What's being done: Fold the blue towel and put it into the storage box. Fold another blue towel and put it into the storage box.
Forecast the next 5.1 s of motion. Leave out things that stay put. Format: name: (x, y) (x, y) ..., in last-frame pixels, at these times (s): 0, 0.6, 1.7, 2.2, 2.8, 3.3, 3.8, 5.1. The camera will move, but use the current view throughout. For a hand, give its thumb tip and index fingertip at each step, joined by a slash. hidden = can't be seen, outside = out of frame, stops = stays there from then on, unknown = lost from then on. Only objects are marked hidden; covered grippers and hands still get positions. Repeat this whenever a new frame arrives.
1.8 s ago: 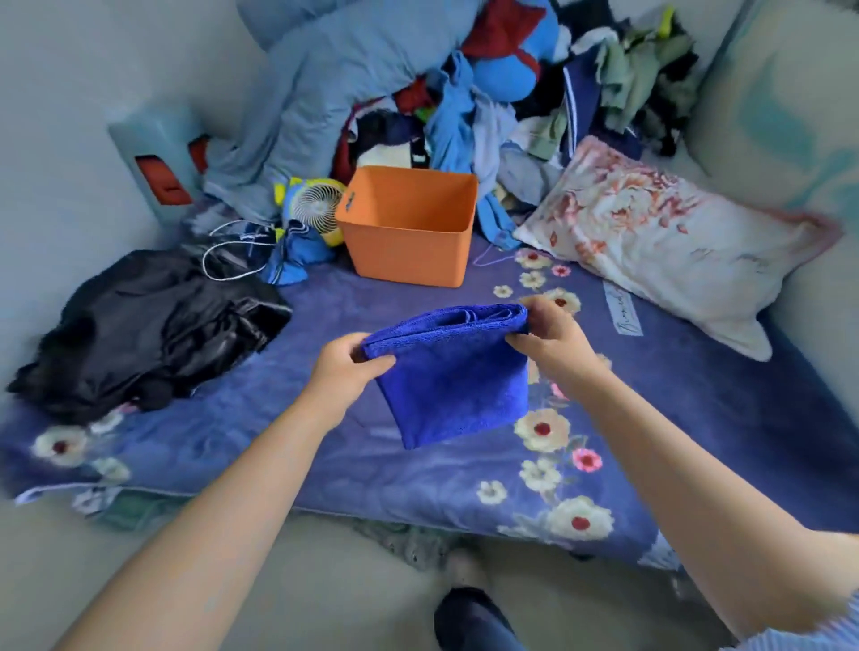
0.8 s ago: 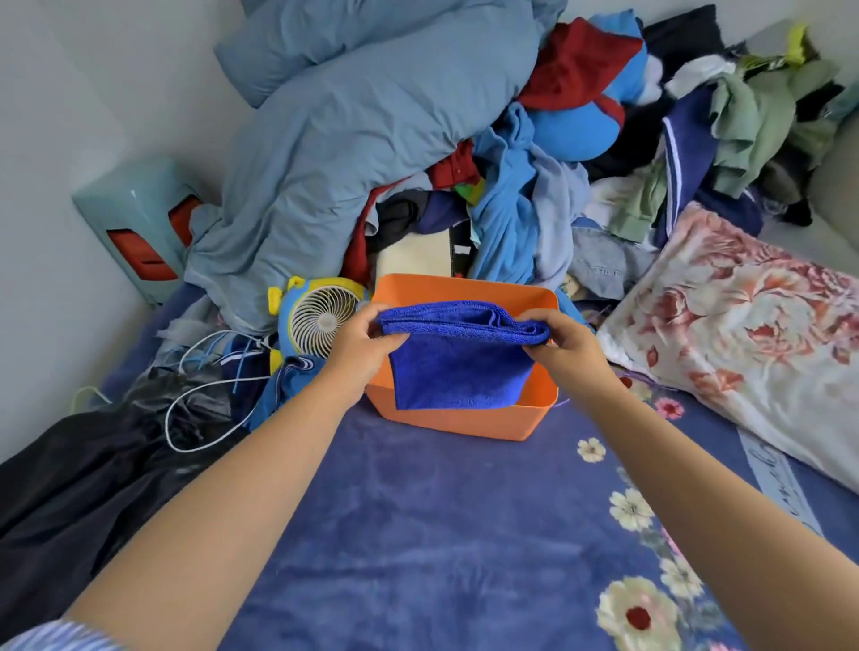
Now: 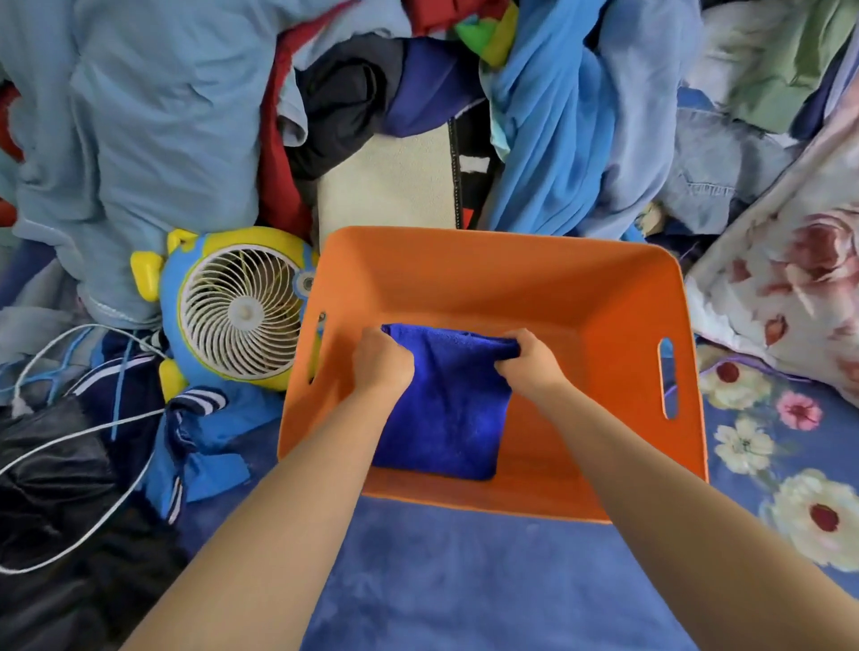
blue towel: (443, 400) (430, 369) (439, 402) (439, 402) hidden hidden hidden hidden
left hand: (384, 351)/(375, 341) (385, 322)/(374, 304) (470, 325)/(463, 319) outside unknown
right hand: (506, 364)/(492, 347) (466, 332)/(480, 320) (543, 343)/(529, 322) outside unknown

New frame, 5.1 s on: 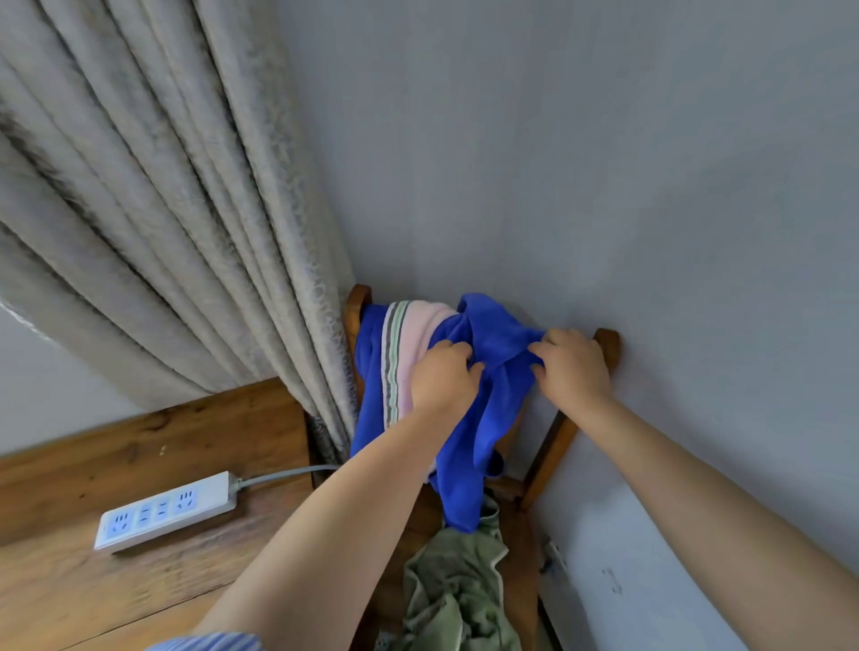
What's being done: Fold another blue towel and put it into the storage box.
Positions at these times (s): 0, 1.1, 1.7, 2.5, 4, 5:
blue towel: (491, 383) (362, 546) outside outside outside outside
left hand: (478, 358)/(467, 369) (287, 449)/(291, 483) unknown
right hand: (534, 356)/(529, 342) (420, 401)/(416, 400) outside outside outside outside

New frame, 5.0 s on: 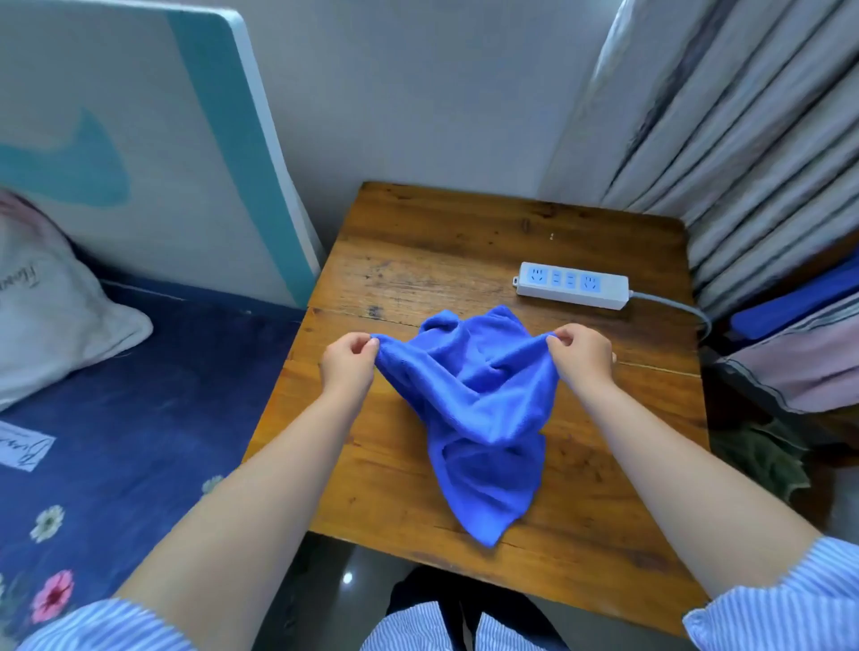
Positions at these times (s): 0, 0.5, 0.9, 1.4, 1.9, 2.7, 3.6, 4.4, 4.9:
blue towel: (481, 403) (436, 178) (432, 263) (437, 345) (415, 217) (431, 411) (443, 396) (424, 376) (429, 391)
left hand: (370, 338)/(374, 337) (284, 45)/(295, 49) (273, 221)/(280, 229) (323, 367)/(331, 374) (238, 244)/(234, 241) (346, 411)/(332, 426) (374, 312)/(381, 302) (336, 306)/(336, 311) (327, 311)/(322, 314)
right hand: (556, 332)/(549, 335) (584, 17)/(573, 21) (566, 233)/(558, 237) (552, 371)/(539, 380) (597, 201)/(592, 177) (533, 408)/(532, 417) (490, 304)/(483, 295) (478, 284)/(476, 286) (485, 294)/(482, 292)

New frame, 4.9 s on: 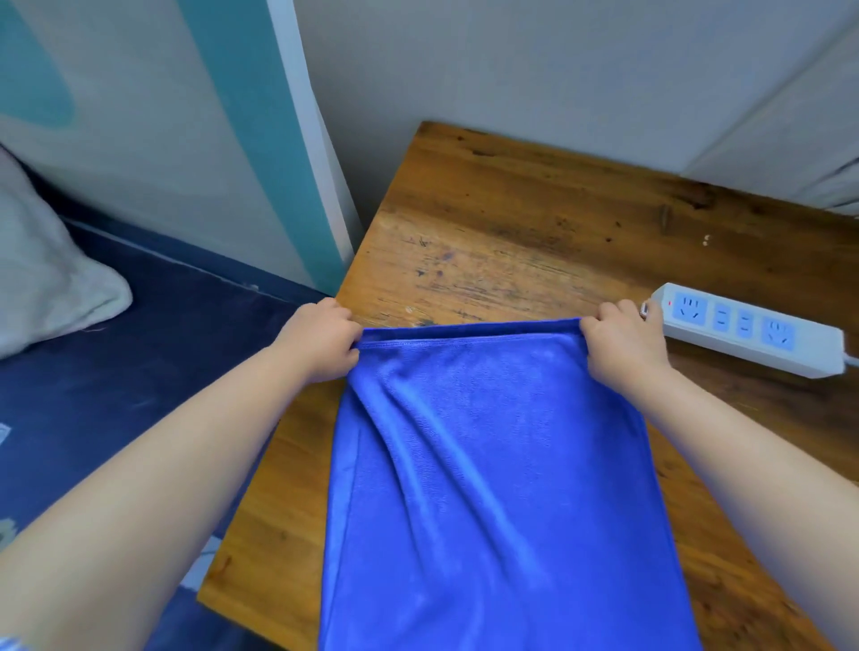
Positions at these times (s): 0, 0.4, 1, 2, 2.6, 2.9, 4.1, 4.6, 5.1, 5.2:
blue towel: (499, 483) (496, 482) (500, 492) outside outside outside (616, 32) (480, 318) (468, 412) (471, 430)
right hand: (598, 341)/(589, 333) (594, 336)/(593, 328) (621, 326)/(618, 334) unknown

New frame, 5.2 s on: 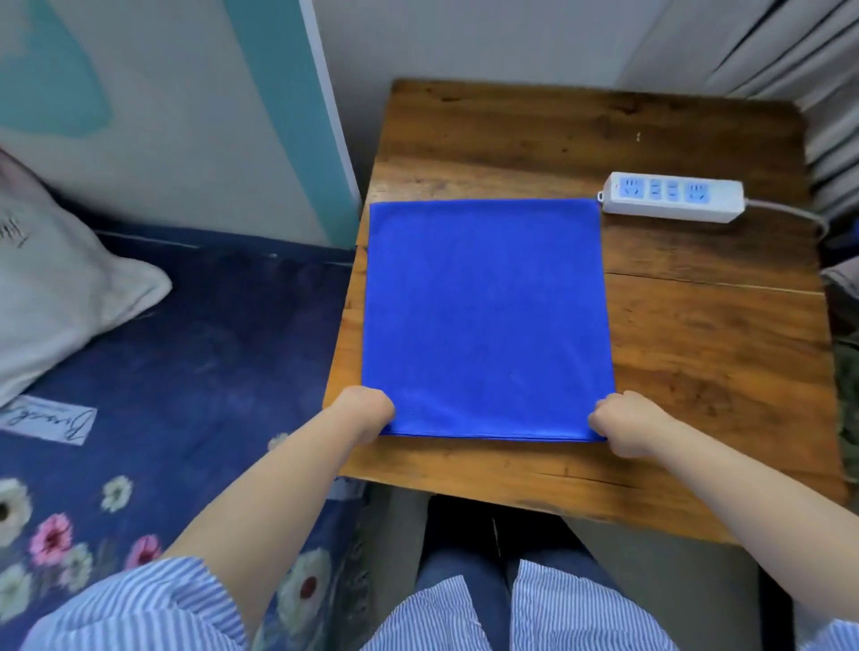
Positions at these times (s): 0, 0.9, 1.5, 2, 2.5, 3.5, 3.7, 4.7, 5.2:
blue towel: (486, 319) (492, 347) (485, 329) (486, 355) (491, 382) (489, 399) (489, 404) (486, 388) (504, 409)
left hand: (362, 421)/(365, 427) (453, 256)/(441, 231) (377, 221)/(374, 211) (362, 297)/(366, 295) (363, 395)/(357, 392) (331, 466)/(339, 454) (357, 459)/(365, 445) (436, 360)/(419, 326) (550, 354)/(550, 342)
right hand: (612, 423)/(601, 426) (505, 259)/(502, 232) (576, 222)/(573, 215) (625, 301)/(613, 291) (640, 388)/(630, 378) (627, 478)/(623, 466) (610, 476)/(599, 459) (590, 397)/(618, 369) (596, 451)/(617, 448)

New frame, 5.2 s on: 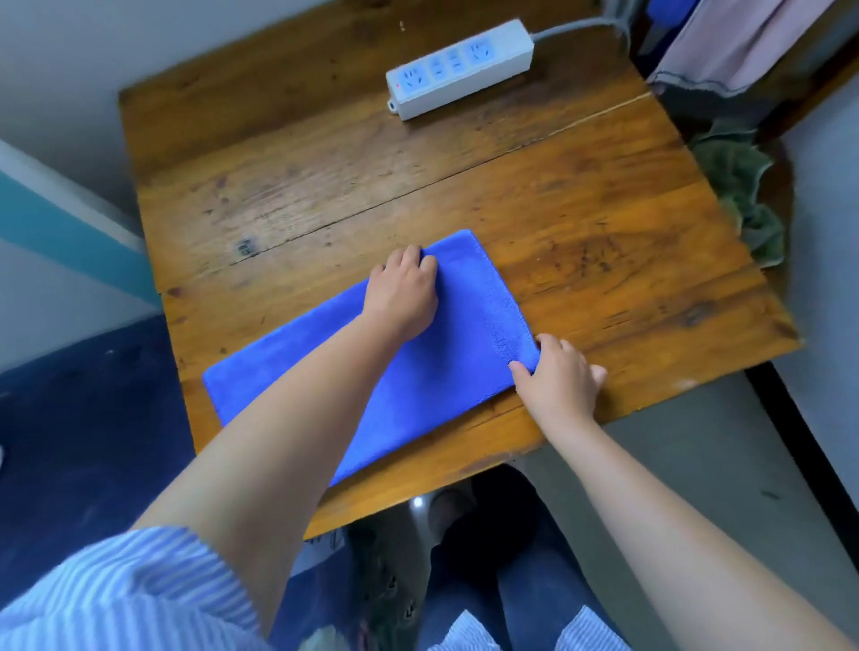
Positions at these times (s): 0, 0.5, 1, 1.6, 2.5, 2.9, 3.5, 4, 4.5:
blue towel: (409, 365) (403, 366) (383, 348) (328, 386) (335, 386) (326, 387) (300, 395) (310, 384) (309, 384)
left hand: (420, 281)/(418, 269) (456, 241)/(477, 235) (421, 206)/(445, 217) (262, 289)/(299, 294) (185, 403)/(216, 389) (214, 406)/(234, 386) (235, 431)/(227, 408) (279, 492)/(273, 456) (338, 519)/(319, 482)
right hand: (517, 358)/(538, 343) (517, 349)/(525, 347) (519, 338)/(533, 331) (388, 463)/(378, 440) (286, 529)/(285, 516) (299, 501)/(291, 509) (312, 489)/(323, 475) (399, 447)/(376, 446) (374, 420)/(375, 436)

